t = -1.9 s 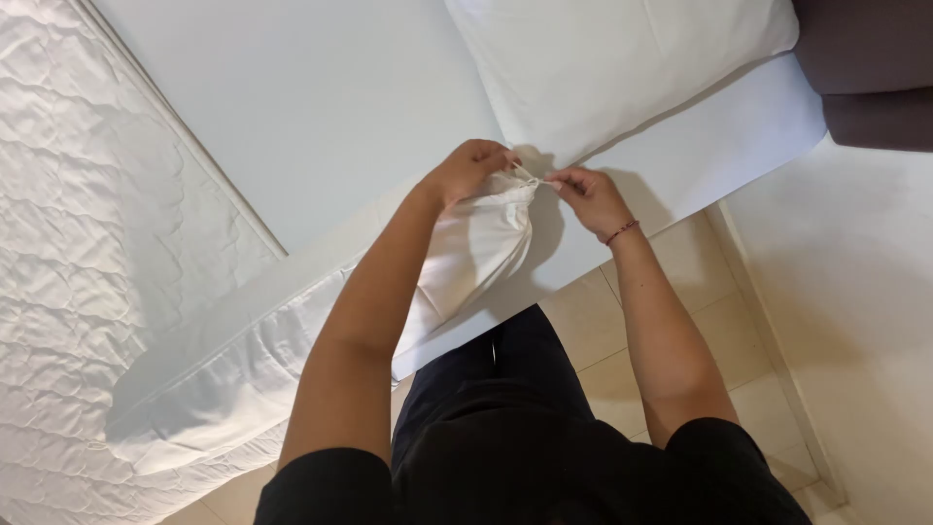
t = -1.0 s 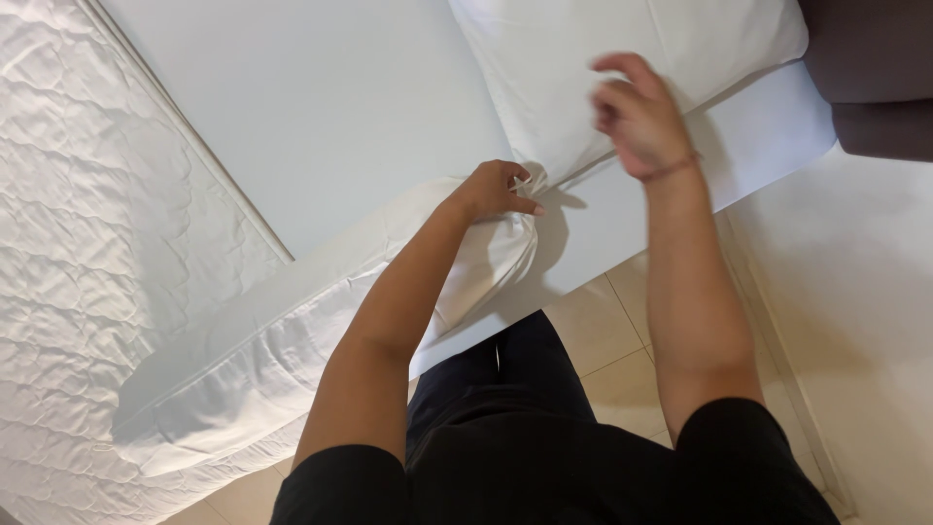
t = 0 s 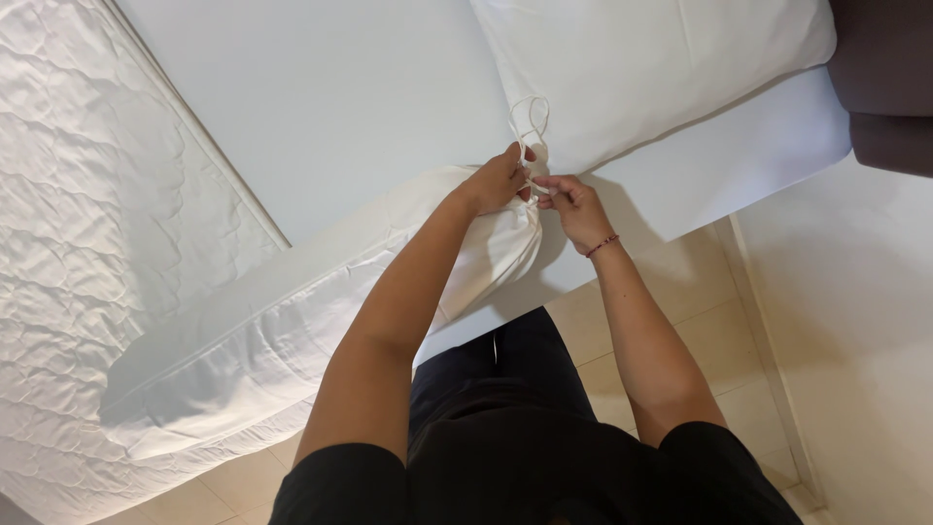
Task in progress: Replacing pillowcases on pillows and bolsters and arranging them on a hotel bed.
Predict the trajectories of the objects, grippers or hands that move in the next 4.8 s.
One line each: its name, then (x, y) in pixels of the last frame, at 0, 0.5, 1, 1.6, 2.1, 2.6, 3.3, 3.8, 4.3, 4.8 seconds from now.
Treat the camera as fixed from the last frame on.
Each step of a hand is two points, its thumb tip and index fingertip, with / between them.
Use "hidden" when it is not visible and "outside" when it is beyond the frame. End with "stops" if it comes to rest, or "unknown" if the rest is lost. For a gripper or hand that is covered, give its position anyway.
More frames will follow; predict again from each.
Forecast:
white bolster: (321, 318) (321, 315) (322, 316) (321, 316) (320, 331) (300, 325) (300, 320) (170, 241) outside outside
left hand: (525, 168)/(530, 160) (529, 170)/(519, 153) (526, 181)/(529, 178) (534, 176)/(526, 184) (515, 222)/(508, 228) (393, 260)/(355, 231) (112, 376)/(61, 410) (229, 430)/(245, 411) (174, 342)/(177, 327) (249, 399)/(254, 388)
right hand: (549, 188)/(538, 182) (533, 186)/(533, 179) (540, 185)/(533, 189) (551, 192)/(556, 206) (556, 170)/(567, 186) (567, 214)/(543, 218) (428, 260)/(427, 245) (139, 114)/(126, 86) (83, 340)/(24, 304) (356, 356)/(317, 357)

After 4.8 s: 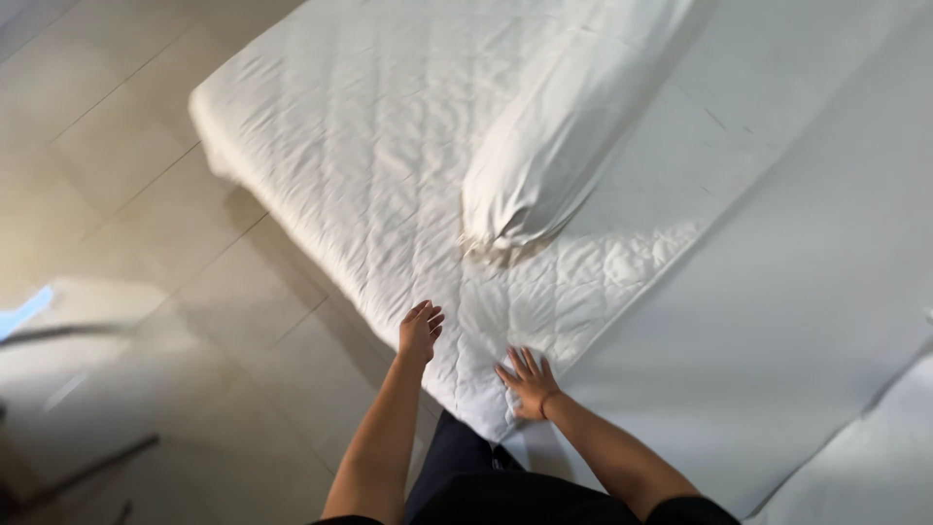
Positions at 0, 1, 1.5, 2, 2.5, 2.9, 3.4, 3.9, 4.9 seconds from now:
left hand: (427, 303)/(429, 301) outside outside outside outside outside outside outside outside
right hand: (519, 412)/(496, 367) outside outside outside outside outside outside outside outside

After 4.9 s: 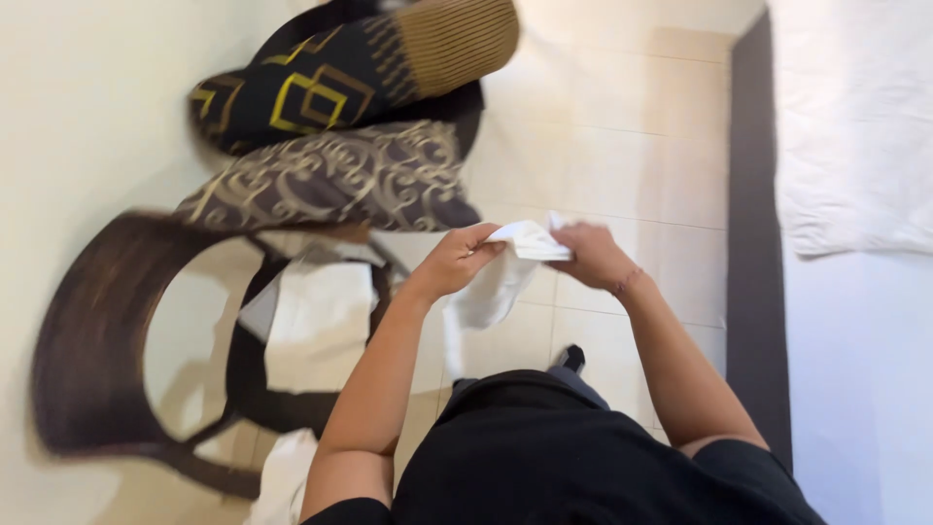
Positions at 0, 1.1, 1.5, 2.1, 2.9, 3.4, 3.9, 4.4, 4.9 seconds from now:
white pillowcase: (510, 262) (912, 260) outside outside outside outside outside outside outside
left hand: (500, 244)/(513, 234) (919, 191)/(926, 207) outside outside outside outside outside outside (901, 211)/(915, 202)
right hand: (548, 262)/(547, 244) outside outside outside outside outside outside outside outside

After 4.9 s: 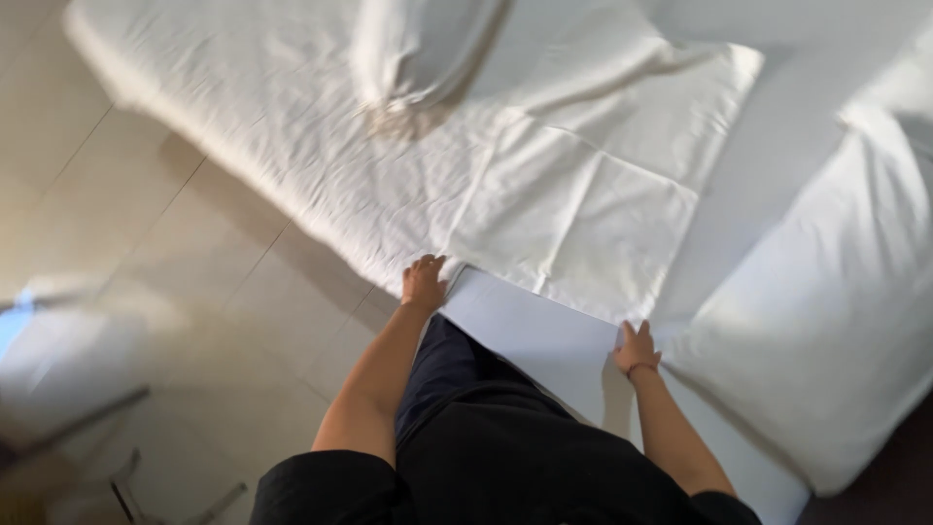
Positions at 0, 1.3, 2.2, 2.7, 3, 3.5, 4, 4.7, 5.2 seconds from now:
white pillowcase: (601, 175) hidden hidden hidden hidden (587, 221) (587, 221) (564, 199) (550, 201)
brown pillow with gold swirls: outside outside outside outside outside outside (550, 476) (522, 417) (505, 378)
left hand: (444, 284)/(444, 261) outside outside outside outside outside (404, 451)/(408, 448) (500, 283)/(507, 276) (518, 267)/(523, 268)
right hand: (616, 348)/(622, 321) outside outside outside outside outside/(350, 517) (611, 468)/(606, 468) (571, 403)/(564, 417) (535, 358)/(529, 365)

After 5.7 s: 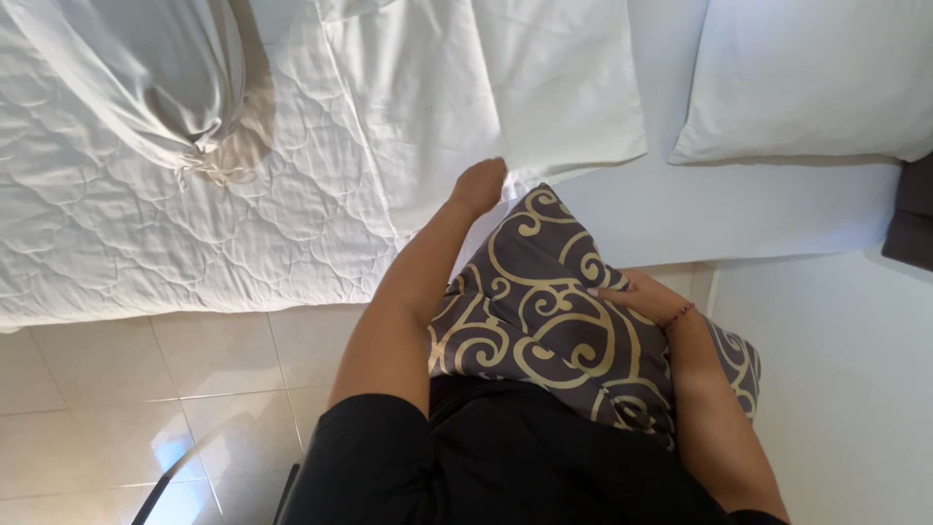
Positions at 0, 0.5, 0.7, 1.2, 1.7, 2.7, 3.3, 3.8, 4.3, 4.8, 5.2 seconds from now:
white pillowcase: (481, 90) (475, 45) (475, 22) (502, 50) (493, 41) (510, 86) outside outside (591, 59) outside outside
brown pillow with gold swirls: (569, 321) (567, 245) (586, 222) (608, 221) (624, 246) (633, 223) (657, 262) (618, 317) (621, 292) (593, 238) (531, 201)
left hand: (497, 179)/(498, 179) (475, 156)/(473, 144) (416, 167)/(421, 161) (507, 273)/(521, 249) (592, 109)/(609, 65) (484, 262)/(457, 233) (492, 95)/(495, 83) (570, 86)/(573, 29) (518, 205)/(519, 175) (494, 176)/(490, 178) (464, 169)/(455, 139)
right hand: (590, 291)/(585, 290) (641, 177)/(635, 184) (664, 149)/(650, 151) (658, 151)/(650, 153) (636, 161)/(639, 151) (582, 276)/(599, 227) (727, 202)/(711, 194) (630, 219)/(611, 222) (695, 193)/(673, 187) (559, 165)/(571, 137) (596, 189)/(638, 172)

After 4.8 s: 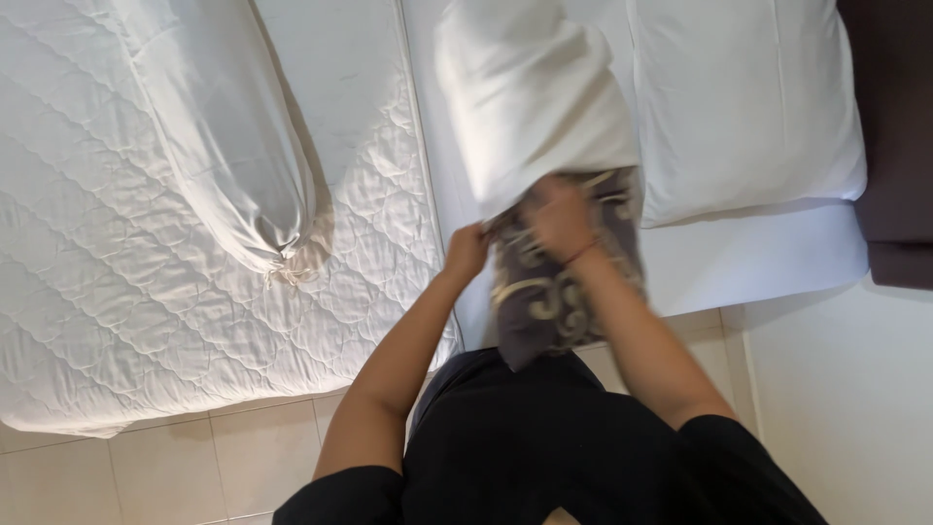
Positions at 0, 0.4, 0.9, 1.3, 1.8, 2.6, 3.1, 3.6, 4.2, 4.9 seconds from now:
white pillowcase: (532, 102) (498, 115) (496, 107) (522, 117) (534, 123) (531, 117) (442, 113) (478, 125) (522, 147) (529, 159)
brown pillow with gold swirls: (561, 255) (523, 251) (539, 248) (547, 283) (567, 262) (547, 241) (567, 262) (647, 254) (511, 282) (518, 306)
left hand: (491, 236)/(489, 239) (467, 231)/(458, 211) (577, 147)/(586, 134) (585, 218)/(585, 210) (521, 249)/(519, 202) (458, 218)/(451, 194) (462, 182)/(446, 151) (627, 160)/(622, 168) (432, 278)/(423, 263) (429, 281)/(425, 247)
right hand: (525, 206)/(530, 188) (574, 237)/(606, 221) (550, 237)/(549, 213) (571, 243)/(576, 234) (611, 254)/(643, 229) (590, 264)/(590, 229) (668, 267)/(677, 236) (707, 213)/(723, 194) (528, 292)/(533, 265) (604, 264)/(607, 261)

